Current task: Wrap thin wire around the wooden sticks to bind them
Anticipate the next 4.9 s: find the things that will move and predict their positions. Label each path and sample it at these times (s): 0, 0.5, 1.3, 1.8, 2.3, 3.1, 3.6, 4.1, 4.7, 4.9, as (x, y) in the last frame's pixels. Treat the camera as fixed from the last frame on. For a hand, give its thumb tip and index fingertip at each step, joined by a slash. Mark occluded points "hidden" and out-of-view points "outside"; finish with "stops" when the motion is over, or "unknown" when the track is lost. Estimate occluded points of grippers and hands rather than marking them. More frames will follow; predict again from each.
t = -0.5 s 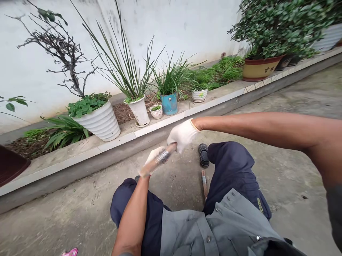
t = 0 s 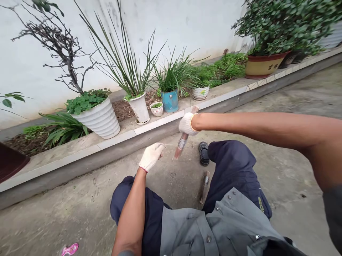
wooden stick with wire coil: (185, 134) (162, 125) (159, 124) (179, 141) (163, 122) (166, 124) (174, 147) (186, 139) (176, 130) (188, 134)
thin wire: (169, 146) (162, 138) (158, 138) (168, 147) (159, 135) (160, 137) (169, 142) (178, 142) (176, 137) (178, 141)
left hand: (164, 147)/(167, 150) (168, 147)/(170, 150) (162, 144)/(166, 147) (161, 147)/(164, 148) (164, 145)/(166, 148) (163, 145)/(165, 148) (169, 139)/(168, 144) (176, 144)/(177, 148) (179, 143)/(180, 147) (177, 146)/(177, 149)
right hand: (191, 135)/(189, 135) (175, 128)/(172, 125) (168, 134)/(168, 130) (177, 140)/(178, 138) (170, 129)/(169, 124) (175, 126)/(172, 124) (184, 147)/(183, 145) (189, 140)/(188, 140) (182, 133)/(182, 133) (190, 134)/(190, 135)

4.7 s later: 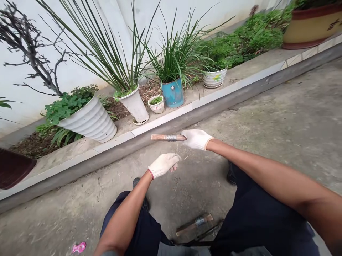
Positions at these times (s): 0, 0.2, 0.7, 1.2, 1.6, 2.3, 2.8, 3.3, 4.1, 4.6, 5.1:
wooden stick with wire coil: (177, 138) (193, 141) (177, 144) (193, 171) (178, 140) (176, 148) (189, 149) (175, 138) (181, 151) (195, 143) (177, 137)
thin wire: (177, 149) (180, 154) (174, 153) (180, 162) (175, 151) (172, 156) (174, 156) (170, 148) (174, 159) (178, 158) (170, 149)
left hand: (179, 159)/(181, 163) (177, 162)/(178, 166) (176, 159)/(175, 166) (169, 157)/(170, 163) (178, 162)/(178, 168) (174, 159)/(173, 167) (170, 160)/(170, 166) (174, 158)/(175, 165) (173, 159)/(173, 166) (171, 160)/(171, 166) (176, 160)/(179, 165)
right hand: (185, 142)/(185, 141) (196, 142)/(196, 143) (184, 150)/(185, 148) (204, 168)/(202, 166) (185, 144)/(185, 143) (182, 156)/(182, 152) (193, 151)/(193, 150) (177, 145)/(180, 142) (188, 158)/(188, 154) (201, 146)/(199, 145) (182, 145)/(184, 143)

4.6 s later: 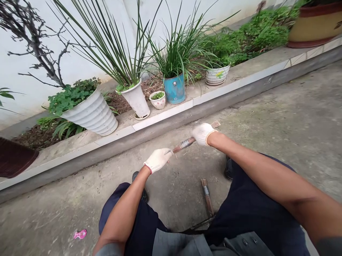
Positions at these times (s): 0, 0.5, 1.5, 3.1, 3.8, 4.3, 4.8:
wooden stick with wire coil: (194, 138) (177, 131) (179, 127) (201, 182) (193, 184) (164, 123) hidden
thin wire: (177, 151) (170, 142) (172, 143) (180, 166) (182, 173) (169, 149) (169, 167)
left hand: (171, 153)/(170, 159) (175, 153)/(178, 158) (177, 158)/(178, 163) (168, 163)/(173, 163) (174, 169)/(175, 175) (175, 168)/(177, 173) (158, 161)/(163, 164)
right hand: (200, 140)/(198, 140) (182, 139)/(184, 137) (182, 134)/(184, 133) (215, 172)/(210, 170) (203, 174)/(198, 170) (167, 139)/(168, 131) unknown

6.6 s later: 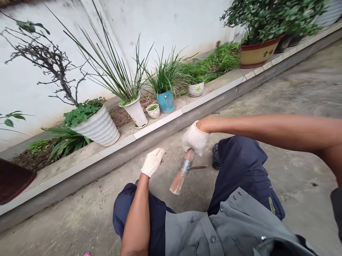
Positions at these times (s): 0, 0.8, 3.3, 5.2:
thin wire: (172, 155) (176, 156) (177, 157) (179, 162)
left hand: (163, 151)/(167, 156) (169, 154)/(170, 161) (176, 158)/(178, 159) (168, 155)/(171, 158)
right hand: (179, 152)/(188, 145) (196, 152)/(192, 149) (182, 148)/(182, 145) unknown

